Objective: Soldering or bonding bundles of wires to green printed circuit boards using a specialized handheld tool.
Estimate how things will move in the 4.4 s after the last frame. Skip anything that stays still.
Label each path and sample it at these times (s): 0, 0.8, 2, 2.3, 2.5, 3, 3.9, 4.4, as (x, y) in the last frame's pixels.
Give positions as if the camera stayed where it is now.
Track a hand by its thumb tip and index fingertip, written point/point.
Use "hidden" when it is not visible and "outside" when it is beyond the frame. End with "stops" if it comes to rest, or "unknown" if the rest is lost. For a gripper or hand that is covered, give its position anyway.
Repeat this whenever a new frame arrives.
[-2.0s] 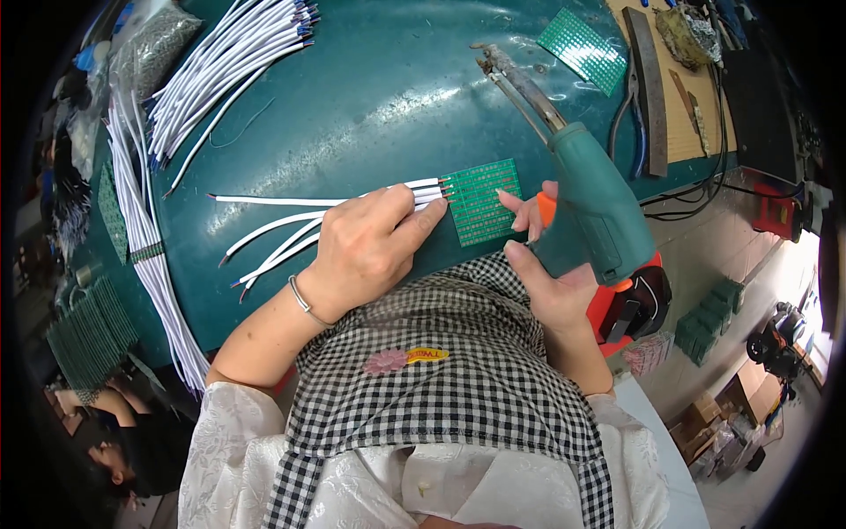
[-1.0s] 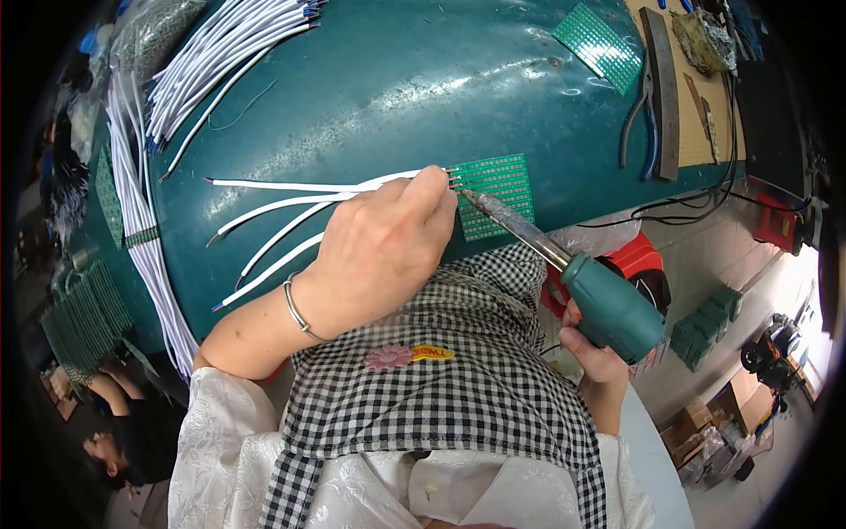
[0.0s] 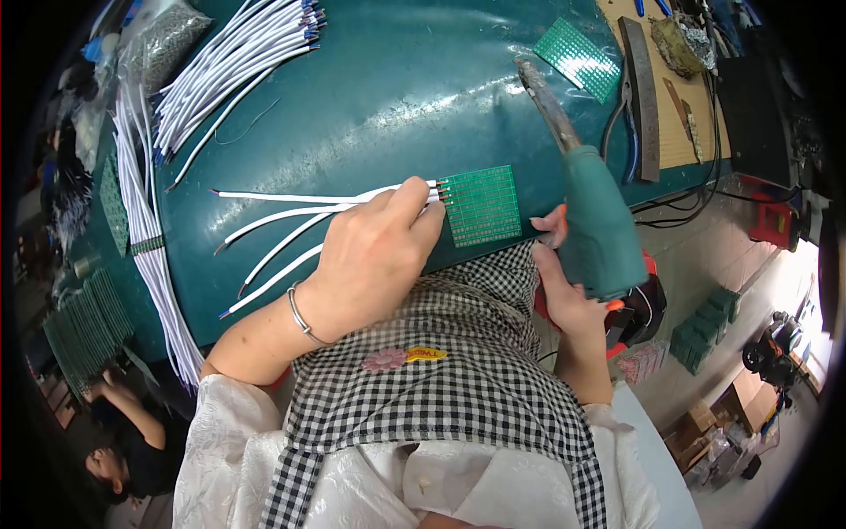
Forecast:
teal soldering gun: (595, 198) (624, 174) (623, 179) (623, 180) (624, 177) (614, 178) (589, 162) (630, 176)
green circuit board with white wires: (482, 206) (492, 220) (493, 222) (492, 222) (492, 224) (488, 220) (492, 199) (495, 204)
white wire: (315, 250) (333, 237) hidden hidden hidden hidden hidden hidden
white wire: hidden hidden (303, 244) (305, 251) (306, 254) (306, 239) (322, 235) (319, 230)
left hand: (415, 228)/(430, 208) (304, 65)/(298, 58) (406, 239)/(423, 223) (414, 234)/(425, 220) (417, 233)/(425, 218) (408, 236)/(432, 212) (418, 217)/(439, 199) (413, 219)/(442, 200)
right hand: (535, 252)/(561, 207) (531, 221)/(581, 175) (526, 223)/(579, 178) (524, 226)/(577, 178) (525, 225)/(576, 177) (515, 222)/(565, 176) (522, 213)/(560, 170) (522, 216)/(576, 165)

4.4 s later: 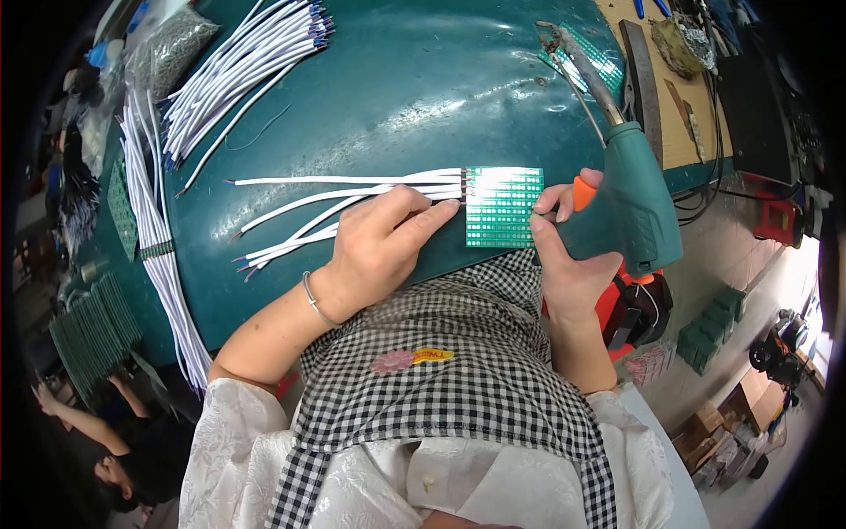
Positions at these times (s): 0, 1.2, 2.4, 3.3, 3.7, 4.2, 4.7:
teal soldering gun: (634, 179) (587, 192) (591, 294) (594, 297) (655, 245) (588, 166) (640, 161)
white wire: (332, 234) (331, 222) (337, 231) (336, 234) (337, 233) (335, 233) (291, 234)
left hand: (423, 223)/(452, 204) (425, 217)/(456, 195) (444, 227)/(450, 204) (443, 227)/(446, 208) (439, 226)/(448, 205) (431, 226)/(451, 200) (412, 206)/(409, 196)
right hand: (530, 219)/(582, 168) (505, 235)/(544, 183) (548, 342)/(562, 313) (554, 332)/(565, 305) (585, 295)/(615, 234) (526, 226)/(557, 180) (538, 218)/(596, 162)

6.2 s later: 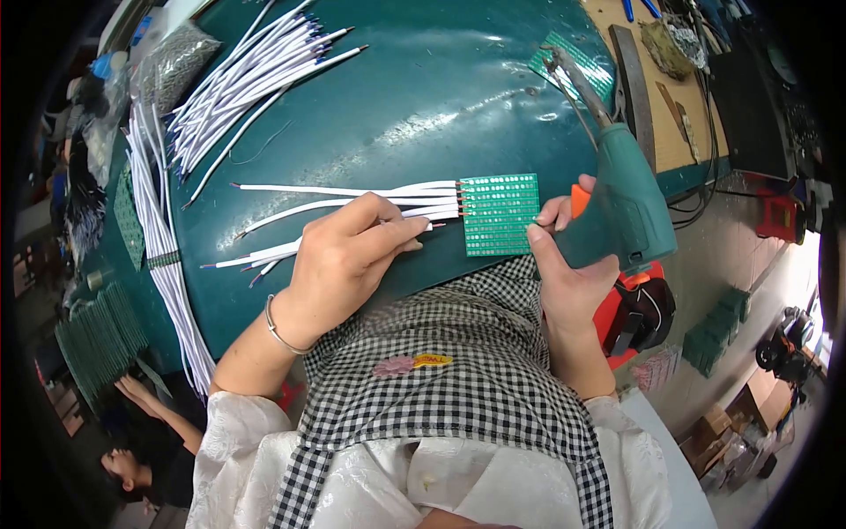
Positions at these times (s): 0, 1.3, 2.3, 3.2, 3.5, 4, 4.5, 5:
teal soldering gun: (625, 175) (628, 173) (591, 185) (599, 301) (595, 301) (610, 299) (640, 234) (615, 178)
white wire: (296, 251) (319, 239) (334, 224) (338, 226) (339, 227) (341, 232) (340, 234) (327, 244)
left hand: (409, 241)/(426, 224) (425, 229)/(443, 216) (430, 228)/(454, 210) (438, 234)/(457, 213) (440, 236)/(456, 214) (443, 240)/(456, 214) (438, 237)/(456, 212) (428, 250)/(437, 239)
right hand: (529, 230)/(583, 176) (531, 230)/(581, 175) (509, 240)/(550, 189) (557, 342)/(565, 326) (553, 339)/(561, 316) (565, 337)/(576, 303) (569, 285)/(600, 228) (539, 232)/(577, 179)

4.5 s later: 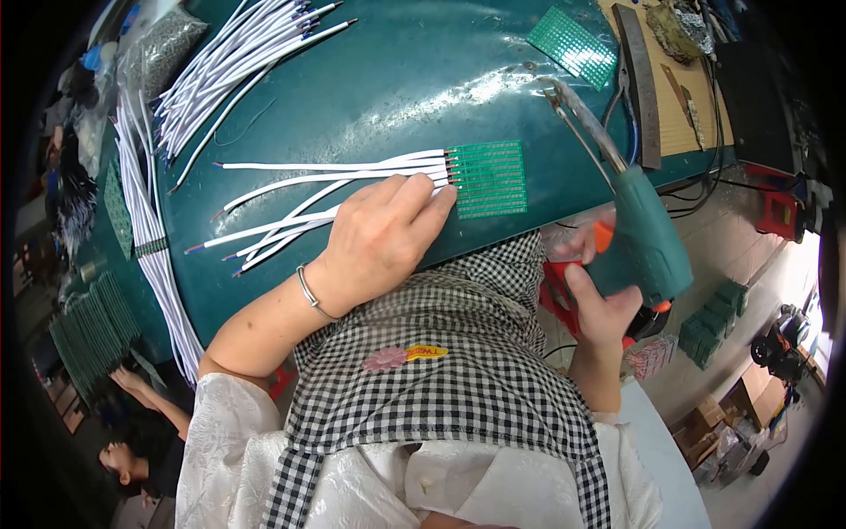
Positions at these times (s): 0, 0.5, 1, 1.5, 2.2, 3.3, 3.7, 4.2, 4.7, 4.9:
teal soldering gun: (644, 217) (618, 156) (617, 173) (626, 162) (626, 169) (628, 170) (634, 169) (636, 168) (608, 180) (594, 175)
green circuit board with white wires: (489, 180) (492, 209) (494, 215) (496, 206) (495, 209) (496, 211) (499, 209) (499, 204) (495, 181) (492, 182)
white wire: (325, 216) (312, 226) (331, 219) hidden hidden hidden hidden hidden hidden hidden
white wire: (263, 63) (263, 63) (248, 82) (286, 216) (296, 211) (300, 211) (305, 214) (309, 217) (323, 210) (324, 209)
left hand: (427, 217)/(446, 191) (416, 231)/(426, 219) (331, 35)/(324, 29) (388, 228)/(418, 213) (393, 225)/(423, 213) (400, 230)/(429, 214) (408, 236)/(434, 217) (407, 229)/(438, 206) (427, 222)/(447, 198) (428, 224)/(451, 199)
right hand: (568, 270)/(601, 209) (536, 212)/(577, 156) (528, 219)/(571, 168) (531, 209)/(572, 157) (529, 213)/(575, 162) (534, 214)/(580, 165) (536, 210)/(582, 160) (535, 209)/(583, 159) (513, 219)/(561, 169) (507, 224)/(557, 172)

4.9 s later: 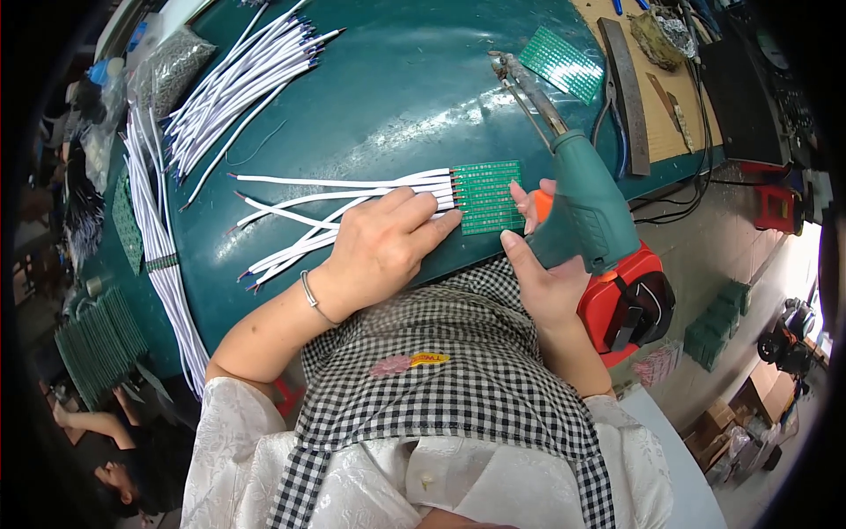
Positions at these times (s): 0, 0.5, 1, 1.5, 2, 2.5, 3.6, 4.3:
teal soldering gun: (586, 185) (583, 188) (584, 191) (587, 192) (600, 218) (596, 296) (613, 296) (598, 295)
right hand: (506, 236)/(550, 185) (503, 240)/(538, 189) (507, 240)/(543, 187) (508, 243)/(544, 189) (535, 276)/(559, 217) (563, 342)/(569, 313) (575, 334)/(582, 294) (562, 332)/(570, 314)

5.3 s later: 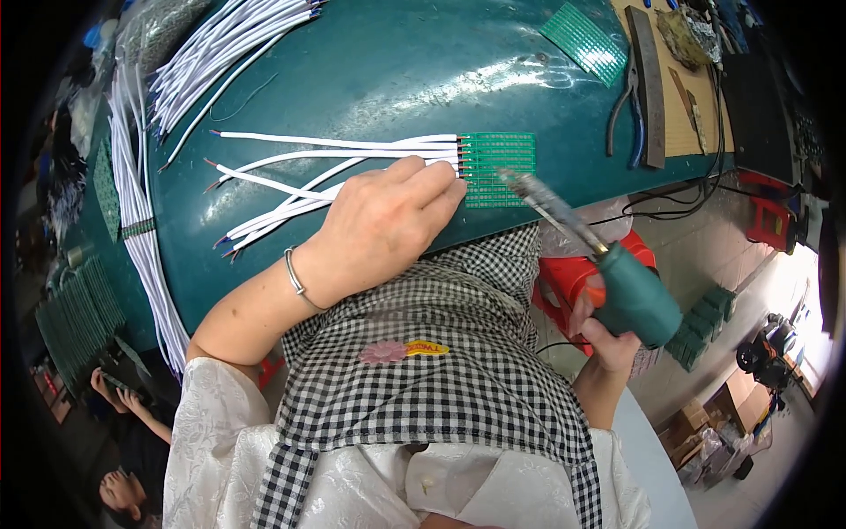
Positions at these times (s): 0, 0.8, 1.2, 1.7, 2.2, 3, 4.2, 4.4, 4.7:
teal soldering gun: (629, 280) (591, 140) (622, 140) (640, 139) (635, 131) (630, 136) (633, 137) (635, 138) (640, 141)
white wire: (325, 197) (327, 195) (320, 189) (256, 189) hidden hidden hidden hidden hidden
white wire: hidden hidden hidden hidden hidden (290, 202) (299, 205) (306, 205) (310, 210)
left hand: (436, 212)/(456, 188) (433, 211)/(454, 187) (427, 206)/(440, 188) (375, 212)/(364, 187) (293, 23)/(285, 19) (399, 216)/(427, 193) (410, 217)/(431, 197) (410, 214)/(439, 193) (411, 200)/(443, 180)
right hand: (578, 328)/(590, 277) (541, 196)/(555, 164) (532, 194)/(575, 138) (532, 181)/(592, 132) (527, 182)/(585, 129) (521, 188)/(577, 133) (525, 188)/(579, 132) stops

